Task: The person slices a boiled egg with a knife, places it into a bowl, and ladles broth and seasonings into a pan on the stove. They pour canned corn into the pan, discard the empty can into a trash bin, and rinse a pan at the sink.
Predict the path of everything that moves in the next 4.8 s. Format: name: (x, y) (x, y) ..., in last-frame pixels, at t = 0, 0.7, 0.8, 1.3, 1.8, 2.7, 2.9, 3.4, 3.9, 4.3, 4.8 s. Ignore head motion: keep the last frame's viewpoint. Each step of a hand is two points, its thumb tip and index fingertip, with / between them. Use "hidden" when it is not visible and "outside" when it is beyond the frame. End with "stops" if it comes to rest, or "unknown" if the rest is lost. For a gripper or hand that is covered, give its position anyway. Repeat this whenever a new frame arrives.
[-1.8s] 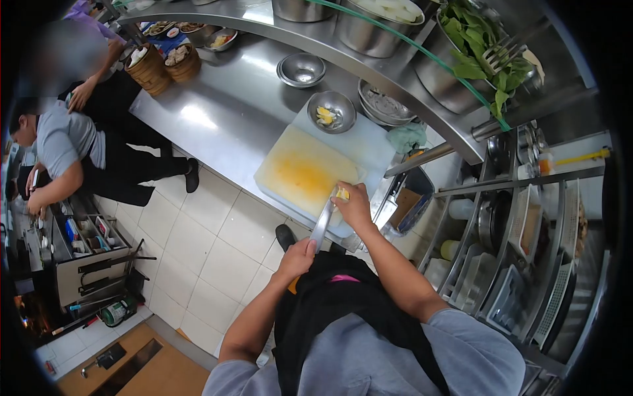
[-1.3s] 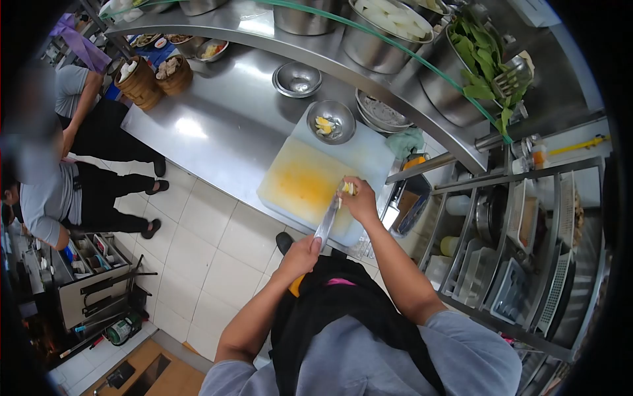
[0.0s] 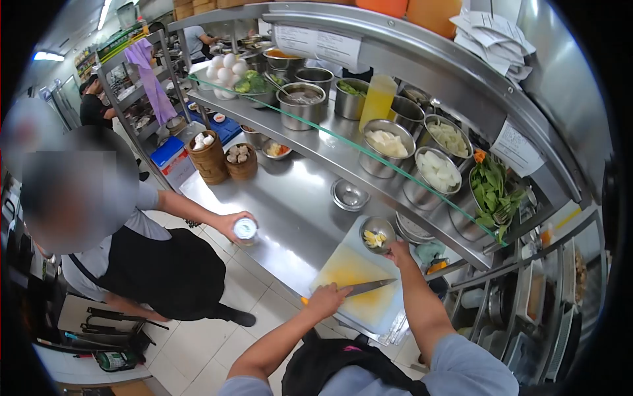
kitchen knife with orange handle: (350, 290) (361, 282) stops
sliced boiled egg: (374, 239) (434, 321) (449, 326) (479, 320) (499, 266) (460, 186) (446, 192) (432, 201) (432, 201) (430, 200) (405, 173)
small steel bowl with egg: (378, 236) (437, 318) (452, 324) (480, 320) (499, 265) (459, 186) (445, 192) (431, 202) (431, 202) (430, 201) (406, 173)
left hand: (343, 300)/(350, 289) (425, 315)/(417, 317) (438, 321)/(432, 325) (469, 316)/(466, 320) (488, 264)/(488, 266) (459, 198)/(461, 201) (450, 205)/(447, 207) (443, 216)/(437, 222) (452, 202)/(448, 212) (441, 206)/(441, 207) (420, 181)/(422, 181)
right hand: (386, 244)/(387, 240) (446, 319)/(450, 315) (460, 325)/(464, 321) (487, 325)/(484, 330) (520, 245)/(520, 240) (486, 199)/(484, 199) (472, 160)/(469, 158) (457, 135)/(455, 131) (455, 125)/(453, 120) (405, 137)/(396, 141) (374, 152)/(365, 155)

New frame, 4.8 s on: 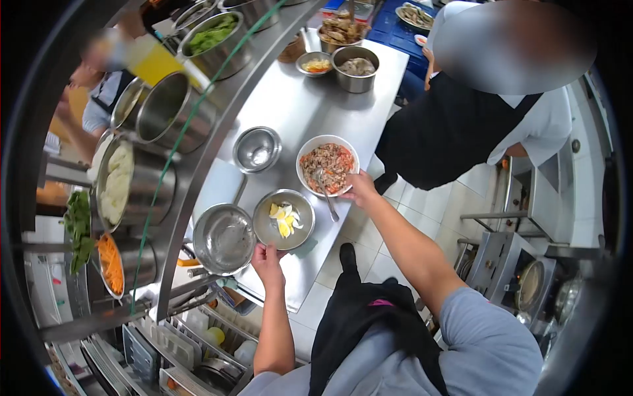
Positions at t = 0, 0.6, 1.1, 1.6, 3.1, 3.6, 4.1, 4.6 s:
sliced boiled egg: (285, 219) (412, 214) (360, 178) hidden hidden hidden hidden hidden
small steel bowl with egg: (284, 219) (416, 211) (365, 175) hidden hidden hidden hidden hidden
white bowl of minced meat with spoon: (327, 166) (410, 216) (361, 181) hidden hidden hidden (343, 154) (343, 154)
beige rag: (468, 355) (467, 357) (467, 357) (467, 357) (467, 357) (449, 382) stops
green cloth: (306, 247) (306, 247) (306, 247) (287, 226) hidden hidden hidden hidden
left hand: (270, 243)/(271, 247) (396, 219)/(394, 224) (357, 238)/(356, 238) (308, 227)/(293, 219) (355, 324)/(357, 319) (431, 320)/(440, 318) (396, 307)/(397, 302) (398, 304)/(398, 302)
right hand: (345, 179)/(345, 170) (423, 222)/(423, 214) (374, 184)/(374, 178) (350, 159)/(352, 157) (418, 363)/(416, 364) (447, 379)/(452, 378) (440, 291)/(440, 296) (445, 284)/(445, 289)

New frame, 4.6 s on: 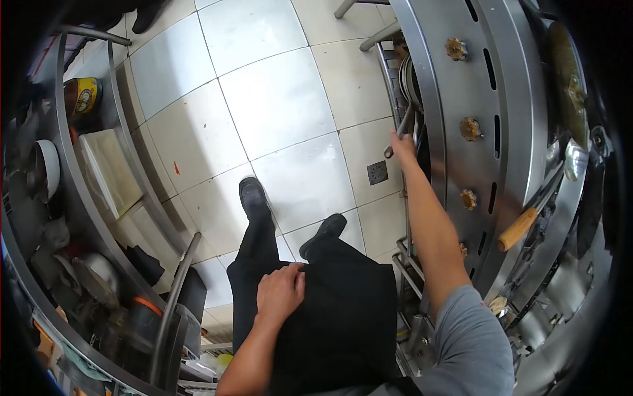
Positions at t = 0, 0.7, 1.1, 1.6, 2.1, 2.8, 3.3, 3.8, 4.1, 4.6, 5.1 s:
steel frying pan with black handle: hidden hidden hidden (390, 250) (491, 348) (514, 323) (518, 329) (549, 346) (555, 355) (549, 367) (551, 361)
steel ladle with wooden handle: (547, 194) (547, 194) (547, 194) (554, 183) (572, 267) hidden (585, 314) hidden hidden hidden hidden
left hand: (300, 275)/(299, 268) (297, 276)/(296, 268) (308, 265)/(309, 257) (541, 249)/(546, 224) (533, 349)/(541, 335) unknown
right hand: (389, 135)/(396, 140) (406, 136)/(406, 140) (400, 161)/(409, 162) (374, 340)/(377, 337) outside (463, 367)/(459, 364) (472, 370)/(468, 368) (513, 384)/(510, 384) (523, 394)/(519, 394) outside outside

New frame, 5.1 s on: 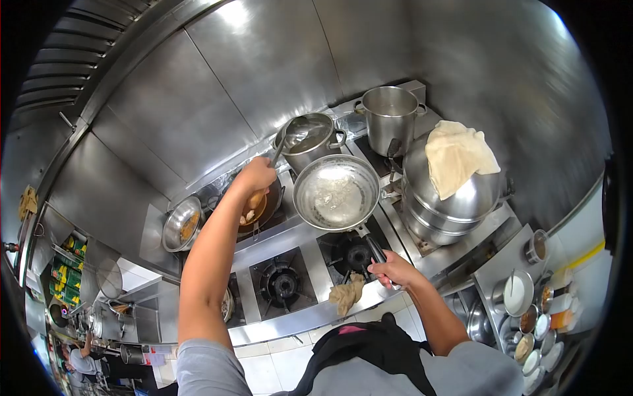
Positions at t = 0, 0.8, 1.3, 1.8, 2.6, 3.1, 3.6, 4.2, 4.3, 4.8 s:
beige rag: (346, 294) (346, 294) (346, 294) (346, 294) (346, 294) (346, 294) (322, 301) (317, 302) stops
steel frying pan with black handle: (336, 193) (334, 191) (339, 198) (342, 205) (356, 241) stops
steel ladle with wooden handle: (278, 154) (270, 184) (289, 235) (284, 156) (307, 254) (314, 286) (299, 284) stops
left hand: (271, 175)/(272, 171) (248, 190)/(256, 200) (280, 278)/(277, 252) (280, 171)/(279, 171) (291, 273)/(297, 263) (319, 322)/(312, 303) (282, 310)/(274, 298) (80, 288)/(82, 281) (82, 286)/(80, 275) (158, 354)/(147, 343)
right hand: (369, 269)/(376, 266) (365, 266)/(374, 262) (373, 272)/(379, 270) (377, 279)/(386, 276) (381, 300)/(384, 295) (381, 292)/(387, 282) (320, 309)/(320, 300) (359, 313)/(354, 311) (359, 314)/(354, 311) (355, 318)/(350, 322)

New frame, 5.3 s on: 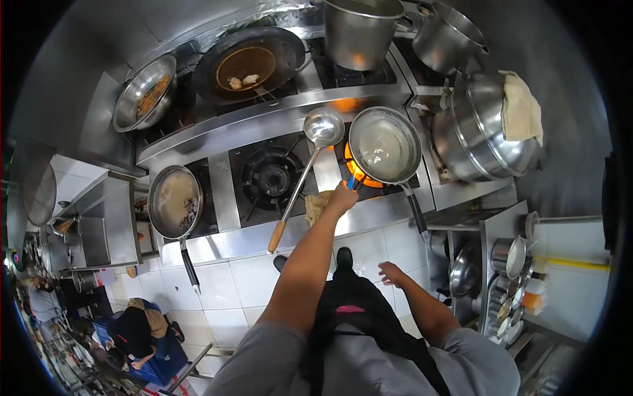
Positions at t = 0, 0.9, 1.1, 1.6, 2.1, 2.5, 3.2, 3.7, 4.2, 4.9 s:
wire mesh strainer: (245, 69) (236, 74) (233, 71) (224, 57) (227, 33) (240, 38) (291, 358) outside outside outside
fried food pieces: (243, 81) (224, 79) (212, 75) (192, 66) (200, 39) (216, 37) outside outside outside hidden
right hand: (378, 264)/(377, 267) (233, 108)/(229, 113) (227, 107)/(224, 112) (201, 110)/(196, 120) (210, 139)/(212, 154) (326, 322)/(318, 321) unknown

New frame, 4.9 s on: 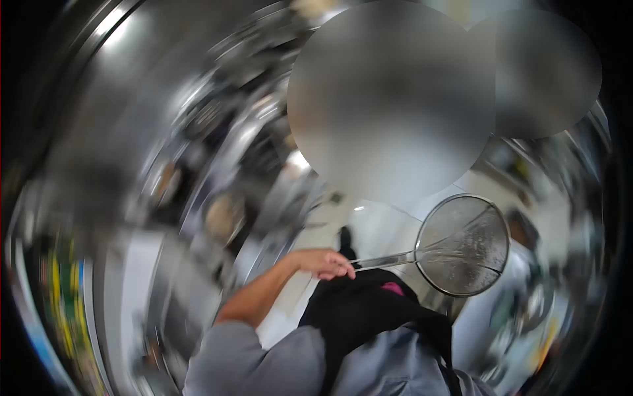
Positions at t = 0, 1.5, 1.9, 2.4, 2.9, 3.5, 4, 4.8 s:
steel ladle with wooden handle: (284, 136) (284, 136) (284, 136) (284, 136) (284, 131) (292, 93) (398, 43) (433, 22)
wire mesh strainer: (462, 245) (163, 300) (157, 173) (164, 171) (164, 171) hidden hidden hidden
left hand: (347, 273)/(351, 277) (207, 338)/(204, 333) (172, 209)/(173, 201) (261, 151)/(273, 153) (297, 155)/(288, 153) (301, 111)/(302, 107) (400, 55)/(405, 55) (440, 27)/(437, 32)
right hand: (417, 323)/(412, 323) (404, 284)/(405, 288) (391, 266)/(391, 269) (413, 210)/(413, 213) (405, 259)/(409, 263) (410, 228)/(413, 237) (468, 48)/(473, 42) (488, 48)/(485, 52)

